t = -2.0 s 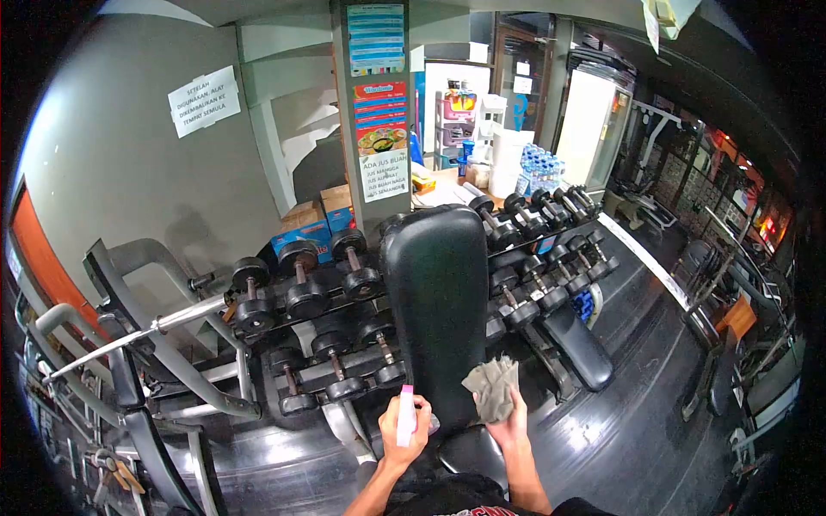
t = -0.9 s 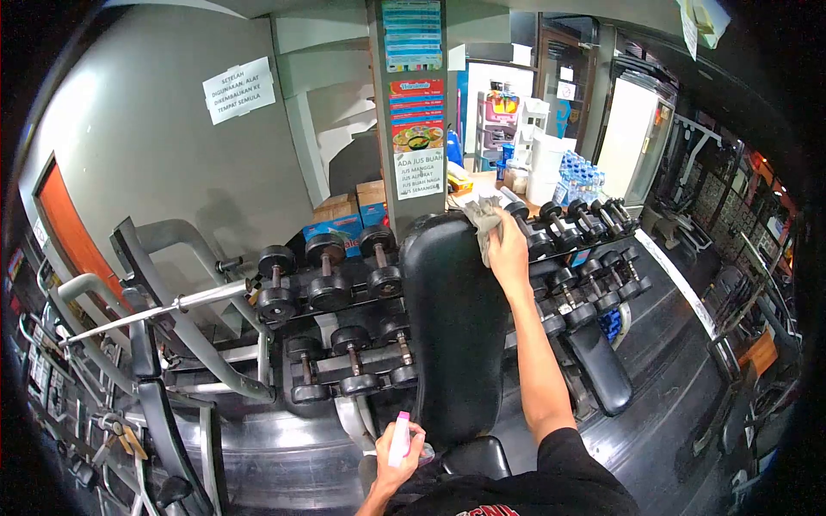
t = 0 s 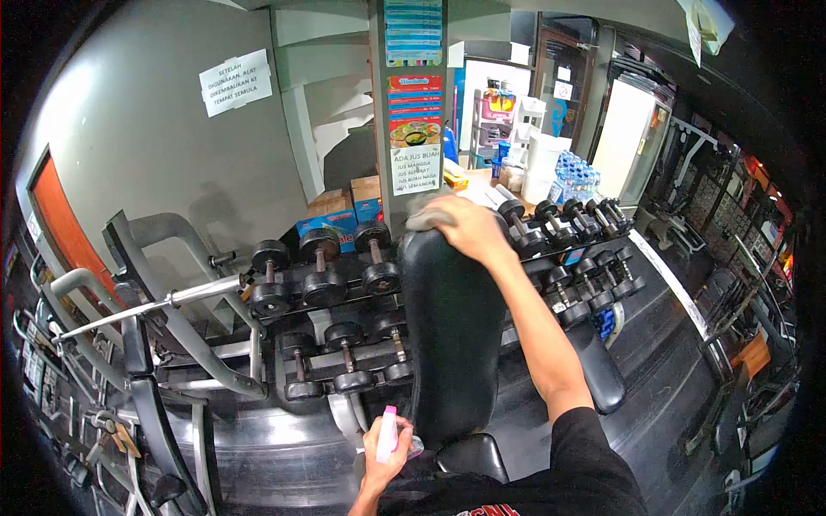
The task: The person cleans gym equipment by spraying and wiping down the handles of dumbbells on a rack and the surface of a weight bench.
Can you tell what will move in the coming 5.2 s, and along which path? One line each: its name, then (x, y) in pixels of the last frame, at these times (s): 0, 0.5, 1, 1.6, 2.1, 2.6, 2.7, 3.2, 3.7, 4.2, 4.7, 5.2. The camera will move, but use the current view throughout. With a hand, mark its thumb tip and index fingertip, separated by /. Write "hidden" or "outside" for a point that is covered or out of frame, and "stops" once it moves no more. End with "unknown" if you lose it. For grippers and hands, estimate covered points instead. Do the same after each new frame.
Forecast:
gray cleaning cloth: (430, 215) (455, 208) (511, 286) (490, 237) (525, 234) (486, 311) (493, 320) (448, 239) (464, 230) (399, 299) (405, 232) (402, 324)
spray bottle with pink nozzle: (391, 436) (392, 438) (384, 443) (388, 440) (394, 439) (388, 436) (391, 436) (377, 425) (358, 409) (344, 412) (321, 418) (316, 427)
left hand: (409, 425)/(403, 422) (410, 428)/(404, 424) (403, 434)/(397, 429) (408, 431)/(403, 427) (413, 430)/(409, 426) (408, 429)/(402, 424) (412, 428)/(406, 424) (398, 419)/(393, 414) (379, 404)/(375, 398) (360, 409)/(358, 404) (340, 412)/(335, 408) (334, 419)/(329, 415)
right hand: (440, 223)/(432, 205) (466, 215)/(459, 199) (516, 277)/(518, 268) (495, 262)/(497, 228) (515, 235)/(530, 220) (492, 325)/(493, 297) (503, 322)/(507, 301) (452, 268)/(447, 233) (448, 244)/(462, 224) (407, 317)/(394, 304) (419, 249)/(405, 219) (397, 339)/(397, 331)

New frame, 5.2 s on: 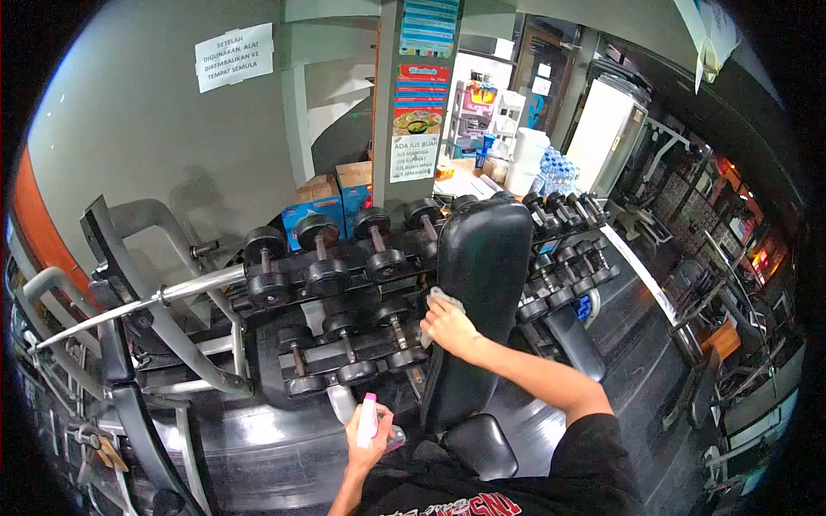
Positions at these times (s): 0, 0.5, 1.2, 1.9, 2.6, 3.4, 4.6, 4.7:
gray cleaning cloth: (436, 310) (470, 240) (493, 221) (483, 223) (490, 327) (503, 313) (521, 228) (522, 248)
spray bottle with pink nozzle: (370, 423) (372, 417) (375, 417) (385, 417) (398, 413) (403, 409) (447, 401) (449, 400)
left hand: (389, 412)/(383, 409) (390, 408)/(384, 404) (391, 409)/(385, 403) (402, 409)/(396, 403) (415, 405)/(410, 400) (421, 401)/(416, 396) (461, 393)/(456, 388) (462, 392)/(457, 386)
right hand: (433, 325)/(431, 317) (482, 226)/(486, 217) (521, 190)/(524, 187) (483, 245)/(495, 202) (492, 334)/(504, 315) (495, 321)/(512, 305) (522, 246)/(535, 221) (518, 267)/(532, 244)

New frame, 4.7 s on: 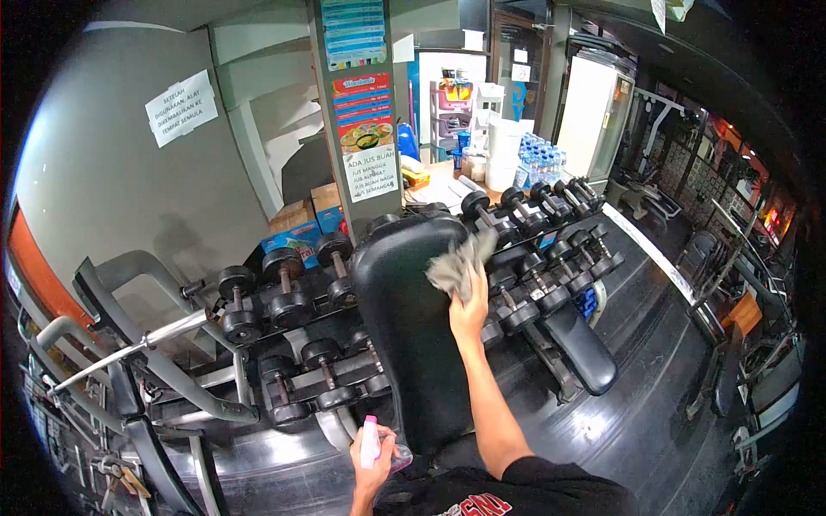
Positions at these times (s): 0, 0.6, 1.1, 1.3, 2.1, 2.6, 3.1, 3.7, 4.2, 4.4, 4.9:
gray cleaning cloth: (460, 266) (446, 220) (475, 325) (462, 266) (440, 328) (391, 318) (385, 319) (356, 345) (354, 312) (377, 279) (436, 379)
spray bottle with pink nozzle: (374, 442) (377, 442) (367, 450) (365, 452) (347, 460) (340, 457) (342, 452) (337, 459) (332, 467) (340, 462) (351, 460)
left hand: (390, 434)/(384, 428) (393, 432)/(388, 428) (382, 442)/(377, 436) (381, 442)/(376, 437) (363, 451)/(358, 446) (354, 445)/(348, 441) (358, 443)/(352, 439) (352, 448)/(346, 444) (346, 456)/(339, 451) (353, 451)/(347, 447) (365, 450)/(359, 445)
right hand: (458, 288)/(470, 260) (458, 225)/(464, 212) (470, 329)/(480, 314) (458, 277)/(471, 257) (431, 342)/(445, 318) (395, 345)/(385, 316) (391, 336)/(377, 312) (376, 369)/(370, 357) (381, 329)/(365, 323) (402, 302)/(375, 292) (438, 389)/(439, 366)

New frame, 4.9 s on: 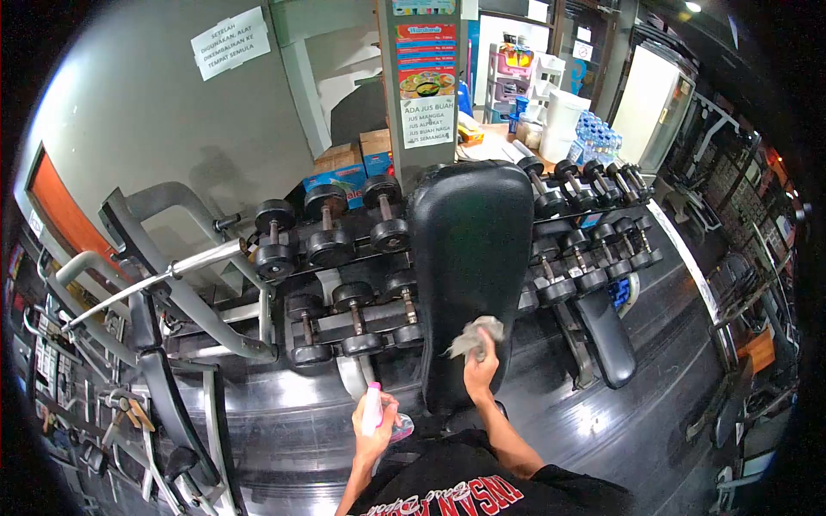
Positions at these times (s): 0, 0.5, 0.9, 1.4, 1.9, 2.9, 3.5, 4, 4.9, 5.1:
gray cleaning cloth: (475, 337) (484, 236) (483, 315) (529, 224) (519, 308) (517, 315) (468, 163) (405, 252) (418, 374) (407, 391)
spray bottle with pink nozzle: (377, 410) (378, 406) (387, 400) (395, 403) (401, 400) (401, 404) (389, 403) (384, 406) (347, 430) (348, 431)
left hand: (393, 401)/(388, 395) (396, 396)/(391, 388) (405, 393)/(400, 385) (414, 396)/(409, 387) (420, 392)/(415, 386) (418, 396)/(414, 389) (407, 394)/(402, 389) (401, 399)/(396, 392) (362, 423)/(357, 418) (364, 423)/(358, 419)
right hand: (475, 348)/(481, 323) (471, 252)/(490, 219) (480, 323)/(496, 300) (519, 238)/(538, 216) (513, 313)/(521, 300) (511, 313)/(522, 304) (477, 175)/(480, 156) (411, 275)/(404, 261) (427, 380)/(421, 375) (429, 384)/(409, 374)

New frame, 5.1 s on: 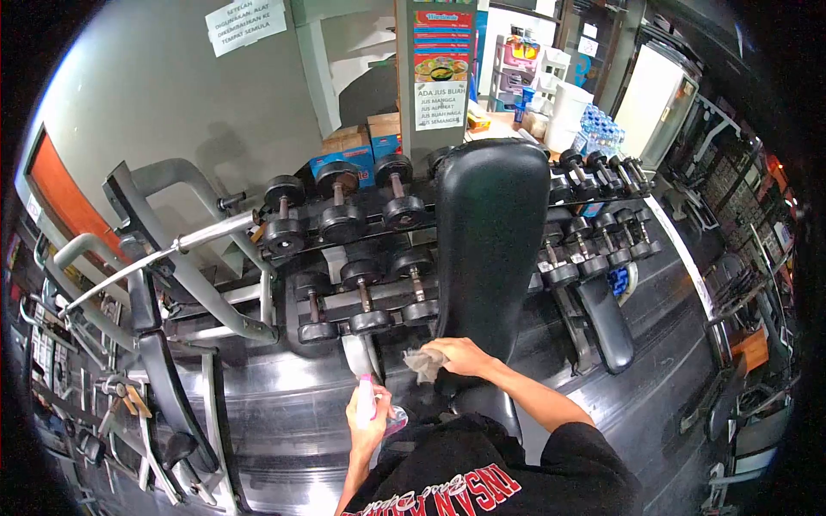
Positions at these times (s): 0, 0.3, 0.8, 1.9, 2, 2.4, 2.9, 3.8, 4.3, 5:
gray cleaning cloth: (425, 362) (477, 257) (451, 323) (472, 318) (475, 313) (488, 269) (504, 284) (543, 226) (534, 290) (520, 320)
spray bottle with pink nozzle: (370, 401) (383, 395) (386, 395) (387, 400) (387, 401) (401, 395) (404, 393) (418, 382) (418, 385) (390, 399)
left hand: (387, 392)/(381, 388) (400, 385)/(395, 381) (403, 389)/(398, 380) (403, 390)/(399, 384) (404, 392)/(400, 384) (420, 384)/(415, 381) (421, 383)/(418, 379) (436, 374)/(431, 367) (434, 377)/(431, 372) (406, 389)/(401, 387)
right hand: (446, 356)/(426, 345) (474, 288)/(471, 256) (452, 337)/(446, 313) (465, 327)/(474, 302) (468, 324)/(478, 298) (478, 289)/(495, 261) (494, 293)/(511, 271) (539, 239)/(550, 220) (532, 293)/(527, 292) (517, 315)/(521, 311)

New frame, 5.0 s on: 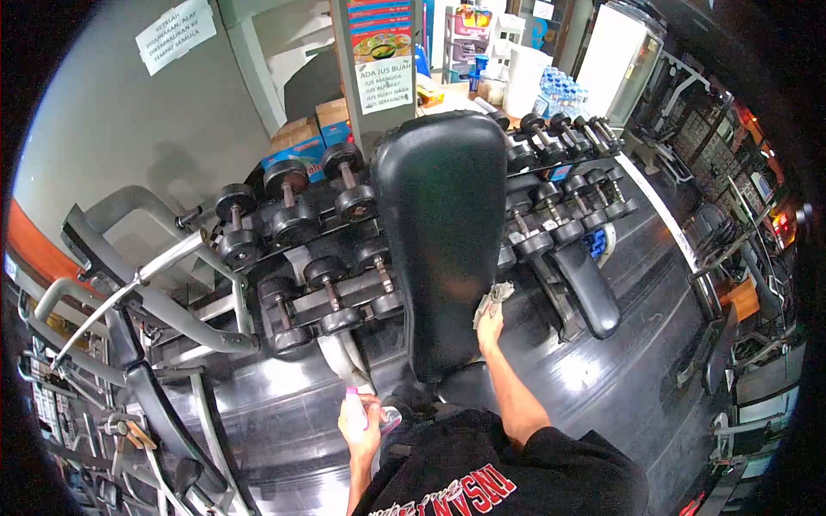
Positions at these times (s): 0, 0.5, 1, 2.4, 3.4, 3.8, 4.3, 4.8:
gray cleaning cloth: (493, 302) (381, 347) (518, 294) (492, 281) (468, 288) (467, 269) (463, 309) (453, 242)
spray bottle with pink nozzle: (360, 412) (343, 418) (351, 412) (365, 396) (372, 395) (375, 401) (377, 410) (368, 413)
left hand: (375, 399)/(370, 398) (358, 407)/(352, 403) (366, 402)/(361, 398) (383, 385)/(378, 381) (389, 387)/(385, 383) (392, 394)/(388, 388) (396, 403)/(392, 396) (387, 404)/(381, 398)
right hand: (489, 298)/(493, 292) (393, 344)/(390, 343) (511, 294)/(518, 289) (478, 293)/(486, 280) (451, 301)/(469, 282) (448, 278)/(467, 265) (448, 313)/(468, 301) (438, 263)/(457, 236)

